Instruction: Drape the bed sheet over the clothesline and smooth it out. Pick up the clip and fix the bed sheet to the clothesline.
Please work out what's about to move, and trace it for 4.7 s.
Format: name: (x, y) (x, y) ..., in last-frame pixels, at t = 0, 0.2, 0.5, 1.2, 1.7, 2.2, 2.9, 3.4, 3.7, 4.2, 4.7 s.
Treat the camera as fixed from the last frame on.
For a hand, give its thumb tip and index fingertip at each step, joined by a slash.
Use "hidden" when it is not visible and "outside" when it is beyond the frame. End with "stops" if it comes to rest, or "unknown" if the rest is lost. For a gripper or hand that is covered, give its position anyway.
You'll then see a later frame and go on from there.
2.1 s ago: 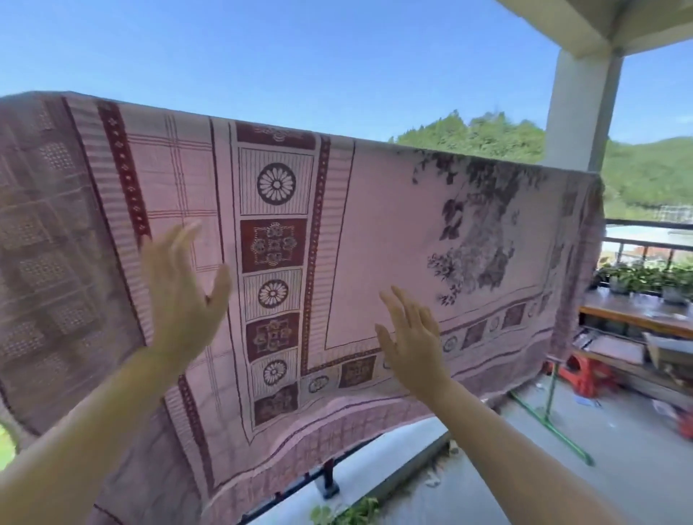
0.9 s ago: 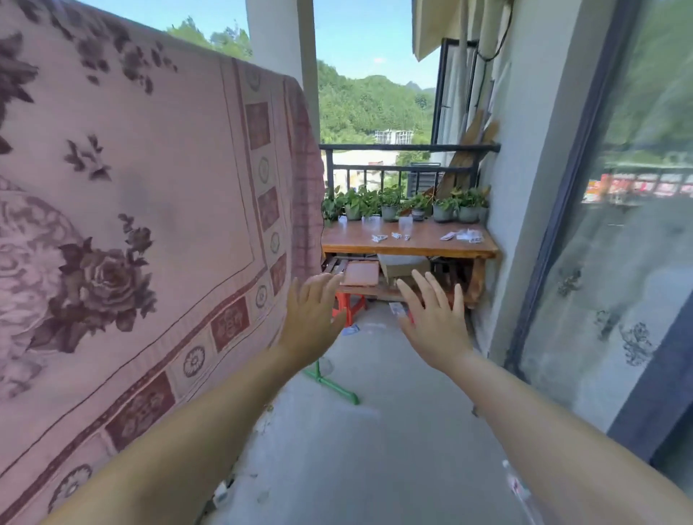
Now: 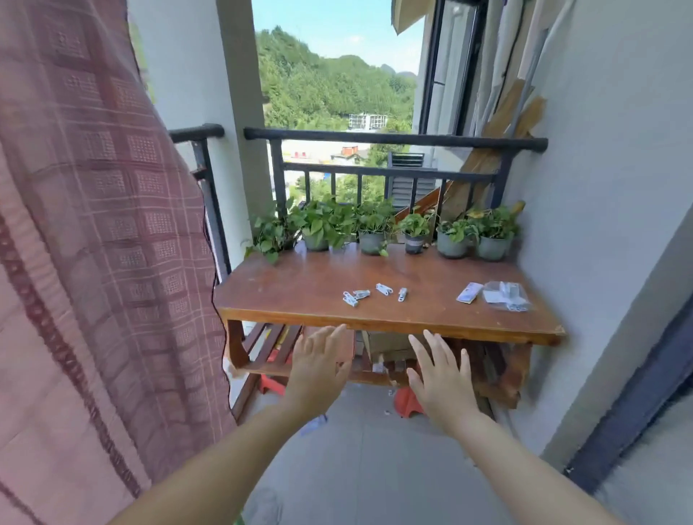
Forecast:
pink patterned bed sheet: (97, 281) (97, 281) (97, 281) (97, 281) (97, 281) (97, 281) outside outside outside (49, 132) (214, 66)
pale gray plastic clip: (350, 299) (350, 299) (350, 299) (350, 307) (311, 279) (257, 240) outside outside (74, 15) outside (228, 101)
pale gray plastic clip: (362, 293) (362, 293) (362, 293) (359, 297) (323, 269) (232, 232) (182, 103) (15, 85) (37, 102) outside outside
left hand: (348, 363)/(341, 331) (359, 294)/(356, 269) (364, 274)/(358, 261) (341, 316)/(347, 309) (313, 280)/(308, 279) (258, 242)/(251, 234) outside outside (75, 19)/(62, 28) (78, 12)/(62, 0) (211, 81)/(212, 117)
right hand: (412, 374)/(414, 353) (410, 300)/(412, 299) (402, 281)/(402, 277) (364, 303)/(358, 296) (324, 268)/(318, 266) (247, 225)/(242, 217) (244, 83)/(216, 73) (112, 56)/(119, 45) (128, 68)/(134, 51) (117, 40)/(108, 27) (215, 130)/(179, 124)

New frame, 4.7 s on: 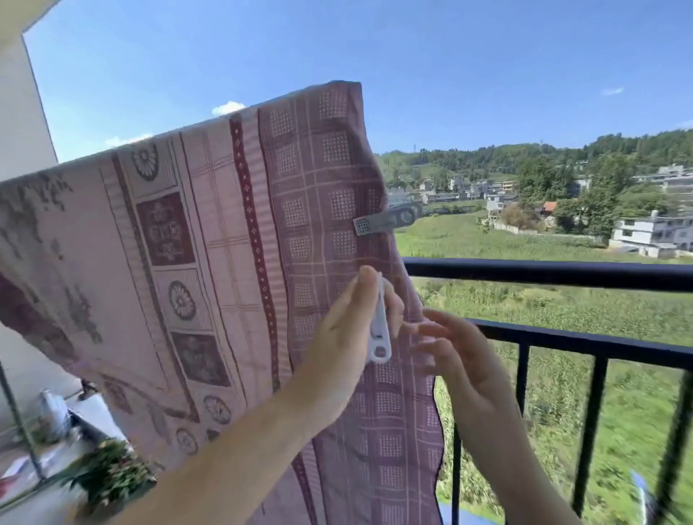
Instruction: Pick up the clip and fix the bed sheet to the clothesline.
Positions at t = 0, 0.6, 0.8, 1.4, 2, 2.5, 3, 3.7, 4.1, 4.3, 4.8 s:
pink patterned bed sheet: (217, 281) (217, 281) (269, 306) (285, 322) (286, 345) (275, 358) hidden hidden hidden hidden hidden
pale gray plastic clip: (379, 322) (517, 450) (488, 461) (392, 489) (444, 505) (397, 492) (402, 505) stops
left hand: (387, 278)/(405, 332) (435, 471)/(477, 417) (397, 405)/(417, 377) (402, 410)/(431, 405) (398, 463)/(368, 446) (394, 449)/(373, 452) outside unknown
right hand: (436, 353)/(422, 318) (530, 475)/(511, 452) (495, 478)/(494, 472) (409, 494)/(395, 488) (462, 520)/(462, 514) (404, 491)/(410, 475) outside unknown

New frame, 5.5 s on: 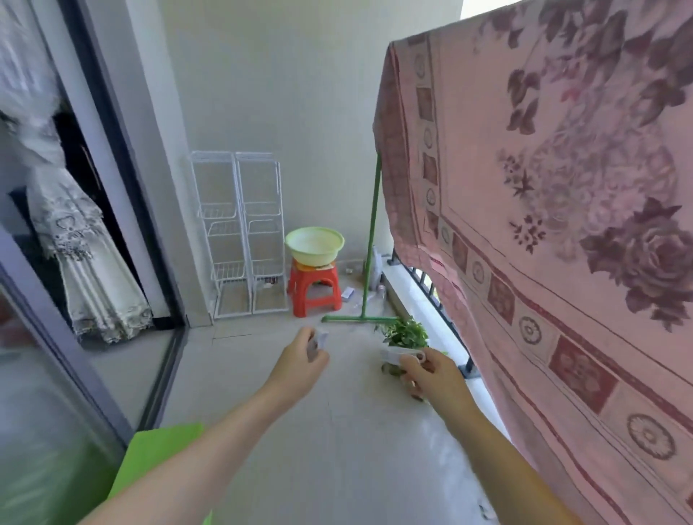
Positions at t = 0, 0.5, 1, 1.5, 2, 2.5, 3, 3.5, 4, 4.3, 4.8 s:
pink patterned bed sheet: (552, 238) (552, 238) (552, 238) (389, 91) (372, 87) (374, 89) (375, 87) (373, 90) (371, 98) (371, 98) (394, 120)
pale gray plastic clip: (316, 343) (277, 204) (324, 156) (361, 106) (356, 91) (370, 97) (370, 96) (361, 93) (353, 95) (337, 105) (359, 125)
pale gray plastic clip: (406, 356) (318, 209) (348, 159) (371, 118) (352, 78) (370, 67) (374, 69) (372, 78) (378, 90) stops
left hand: (324, 353)/(320, 351) (282, 214)/(284, 213) (330, 171)/(326, 168) (377, 111)/(376, 104) (374, 96)/(370, 98) (381, 100)/(389, 105) (383, 95)/(387, 89) (379, 94)/(374, 95) (366, 94)/(370, 101) (348, 110)/(355, 115) (363, 153)/(366, 146)
right hand: (402, 357)/(399, 363) (320, 215)/(319, 216) (350, 164)/(351, 165) (375, 129)/(373, 122) (355, 84)/(361, 81) (369, 67)/(382, 62) (371, 71)/(388, 61) (375, 77)/(379, 76) (372, 92)/(377, 79) (348, 117)/(358, 118) (369, 139)/(369, 138)

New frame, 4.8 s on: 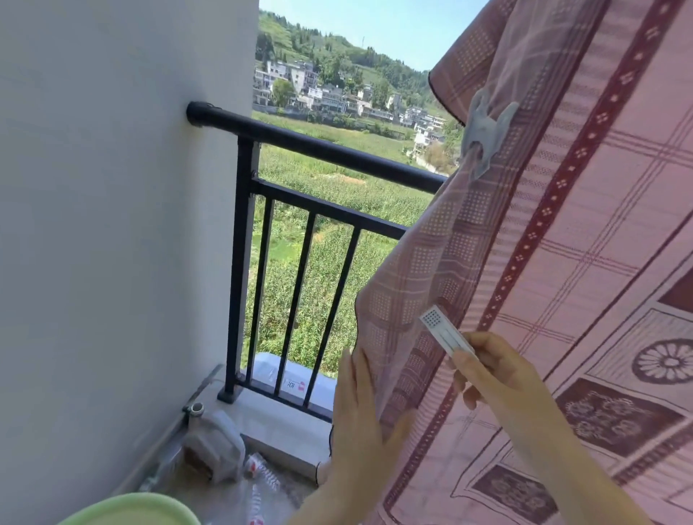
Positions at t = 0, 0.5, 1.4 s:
pink patterned bed sheet: (552, 271) (527, 277) (491, 302)
pale gray plastic clip: (448, 334) (439, 351) (345, 357)
left hand: (414, 403)/(362, 343) (383, 325)/(372, 334) (358, 381)/(365, 398)
right hand: (449, 351)/(440, 346) (445, 362)/(436, 351) (333, 349)/(339, 341)

